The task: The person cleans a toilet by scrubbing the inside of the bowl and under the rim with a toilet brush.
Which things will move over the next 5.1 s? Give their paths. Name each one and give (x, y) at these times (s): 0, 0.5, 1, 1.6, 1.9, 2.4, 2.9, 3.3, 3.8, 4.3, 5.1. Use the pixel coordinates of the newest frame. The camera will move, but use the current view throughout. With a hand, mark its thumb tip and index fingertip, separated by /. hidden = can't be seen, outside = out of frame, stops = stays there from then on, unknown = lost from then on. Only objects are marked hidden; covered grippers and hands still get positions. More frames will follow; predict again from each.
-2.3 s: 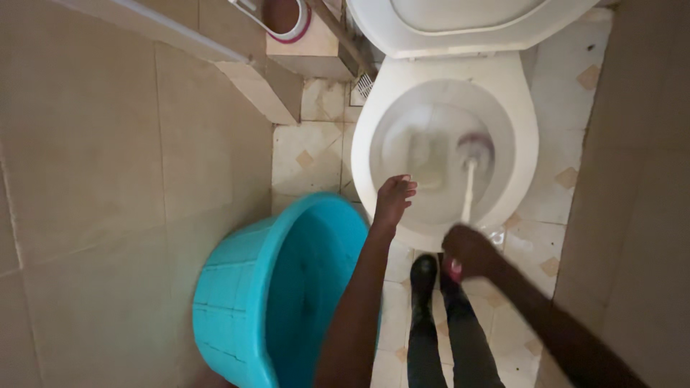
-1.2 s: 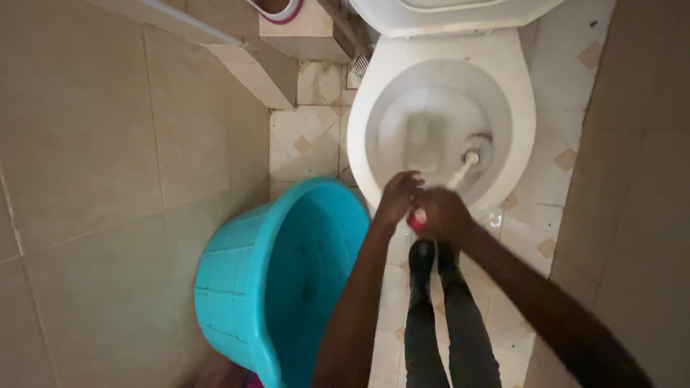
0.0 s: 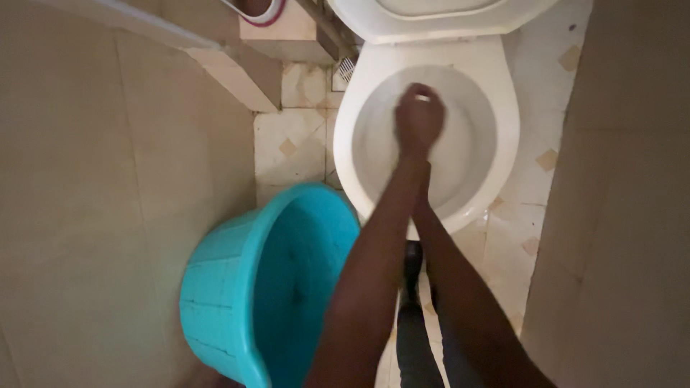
white toilet brush with pink grip: (398, 178) (386, 188) (422, 158) (400, 163) (395, 173) (428, 180) (416, 169) (425, 152) (408, 168) (410, 176) (425, 178)
left hand: (433, 94)/(430, 92) (316, 152)/(325, 146) (378, 161)/(383, 161) (382, 106)/(387, 100) (343, 147)/(349, 144) (372, 201)/(380, 199) (457, 124)/(456, 129) (503, 212)/(498, 208) (413, 119)/(420, 114) (348, 186)/(355, 191) (405, 211)/(400, 193)
right hand: (396, 160)/(400, 166) (375, 186)/(379, 182) (408, 168)/(409, 160) (391, 164)/(398, 157) (389, 178)/(385, 165) (404, 186)/(413, 183) (409, 160)/(419, 159) (445, 152)/(435, 149) (395, 163)/(398, 164) (400, 182)/(399, 176) (407, 179)/(416, 184)

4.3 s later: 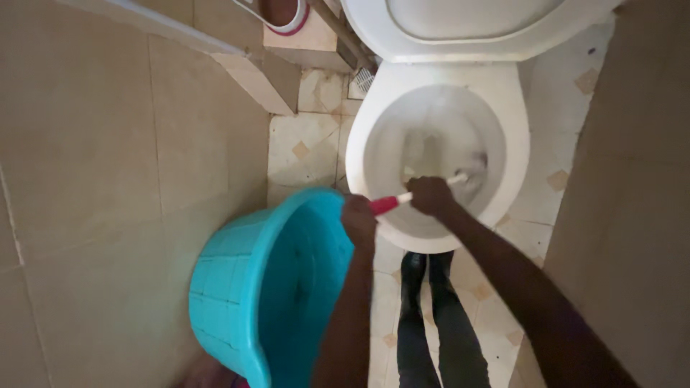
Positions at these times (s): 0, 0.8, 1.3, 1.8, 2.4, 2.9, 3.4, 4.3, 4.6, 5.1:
white toilet brush with pink grip: (423, 192) (438, 195) (429, 213) (413, 185) (430, 166) (419, 172) (396, 191) (398, 191) (394, 191) (419, 174)
left hand: (361, 197)/(368, 202) (416, 226)/(412, 208) (497, 237)/(491, 221) (418, 232)/(426, 218) (411, 220)/(418, 210) (398, 201)/(403, 192) (390, 181)/(392, 172) (388, 192)/(390, 185) stops
right hand: (412, 197)/(411, 190) (419, 194)/(429, 199) (428, 193)/(421, 196) (423, 199)/(412, 204) (436, 195)/(444, 191) (424, 227)/(426, 212) (401, 248)/(406, 226) (409, 247)/(415, 217) (398, 245)/(405, 220) (430, 217)/(436, 195)

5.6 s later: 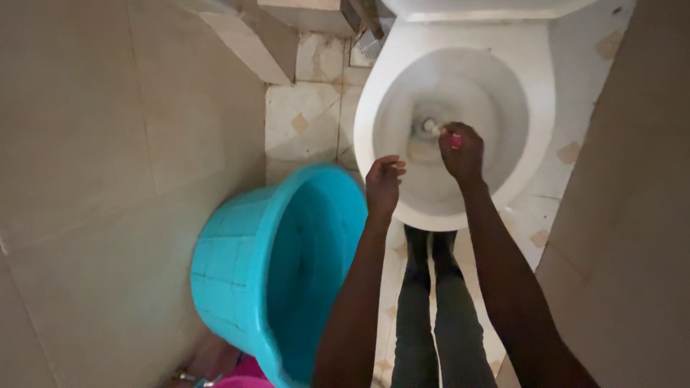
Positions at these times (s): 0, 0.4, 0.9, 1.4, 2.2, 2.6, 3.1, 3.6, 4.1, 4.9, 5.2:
white toilet brush with pink grip: (441, 133) (443, 124) (491, 183) (444, 203) (480, 187) (481, 220) (457, 192) (445, 185) (431, 169) (426, 164) (414, 155)
left hand: (395, 167)/(396, 160) (408, 166)/(408, 160) (410, 169)/(412, 162) (409, 172)/(418, 167) (405, 180)/(408, 176) (394, 179)/(400, 174) (423, 187)/(429, 186) (447, 172)/(451, 176) (426, 157)/(429, 156) (425, 158)/(430, 161) (420, 161)/(421, 161)
right hand: (440, 138)/(444, 134) (440, 126)/(444, 135) (484, 217)/(487, 218) (507, 216)/(492, 219) (467, 228)/(468, 227) (499, 242)/(488, 248) (516, 188)/(499, 194) (514, 218)/(501, 220) (502, 205)/(490, 202) (455, 204)/(448, 195) (425, 223)/(436, 190)

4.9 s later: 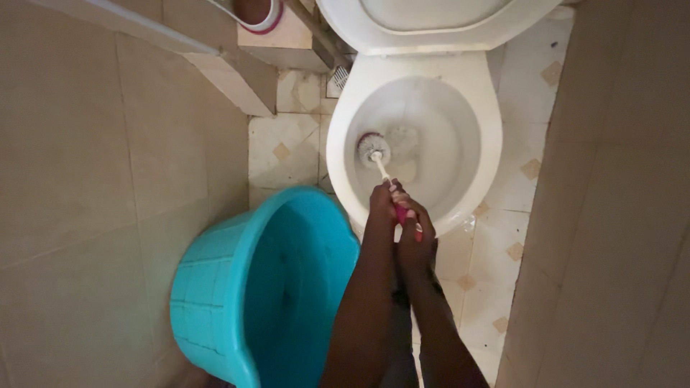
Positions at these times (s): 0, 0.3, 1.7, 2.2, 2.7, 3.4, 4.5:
white toilet brush with pink grip: (389, 181) (379, 174) (397, 186) (413, 146) (399, 161) (405, 216) (409, 148)
left hand: (392, 178)/(397, 179) (387, 180)/(389, 180) (362, 167)/(365, 164) (355, 165)/(359, 161) (364, 156)/(369, 150) (378, 157)/(382, 155) (365, 156)/(370, 153)
right hand: (410, 212)/(404, 206) (390, 235)/(398, 203) (397, 216)/(406, 191) (421, 146)/(423, 150) (396, 175)/(398, 181) (472, 241)/(458, 244) (406, 161)/(407, 162)

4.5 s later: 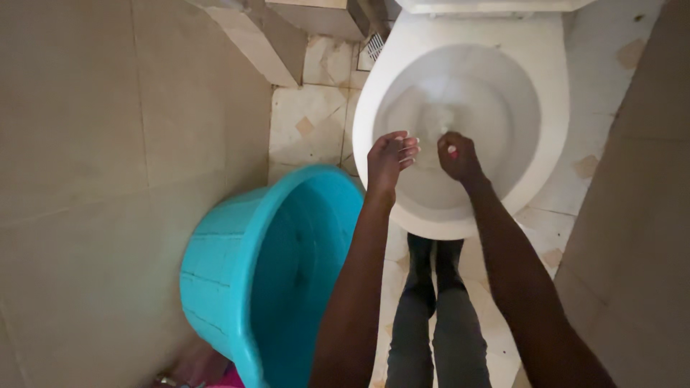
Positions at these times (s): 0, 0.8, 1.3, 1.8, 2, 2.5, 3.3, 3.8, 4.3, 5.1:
white toilet brush with pink grip: (445, 131) (453, 156) (432, 151) (433, 141) (433, 133) (462, 171) (442, 139) (459, 152) (452, 146) (457, 166)
left hand: (398, 138)/(404, 135) (402, 136)/(407, 134) (398, 133)/(404, 132) (396, 132)/(402, 132) (397, 132)/(403, 129) (443, 169)/(450, 169) (443, 144)/(452, 140) (465, 152)/(474, 149) (432, 161)/(440, 162) (397, 140)/(403, 138)
right hand: (441, 146)/(442, 147) (482, 122)/(472, 128) (421, 164)/(427, 164) (420, 165)/(422, 162) (431, 143)/(433, 143) (482, 170)/(477, 178) (459, 172)/(458, 167) (485, 153)/(493, 154) (483, 147)/(482, 143) (478, 175)/(481, 173)

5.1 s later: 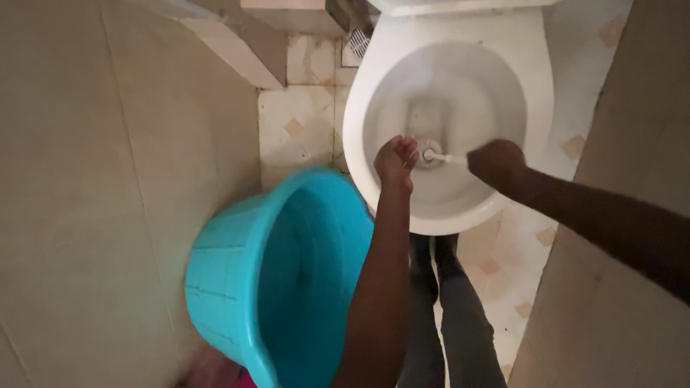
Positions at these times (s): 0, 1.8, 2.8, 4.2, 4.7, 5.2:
white toilet brush with pink grip: (457, 160) (458, 153) (466, 141) (435, 183) (450, 143) (441, 140)
left hand: (394, 138)/(401, 134) (417, 200)/(425, 191) (398, 169)/(403, 161) (397, 176)/(400, 172) (411, 173)/(414, 170) (416, 172)/(418, 167)
right hand: (479, 168)/(482, 166) (426, 204)/(423, 197) (450, 231)/(450, 221) (513, 202)/(500, 209) (476, 155)/(467, 162) (441, 144)/(441, 147)

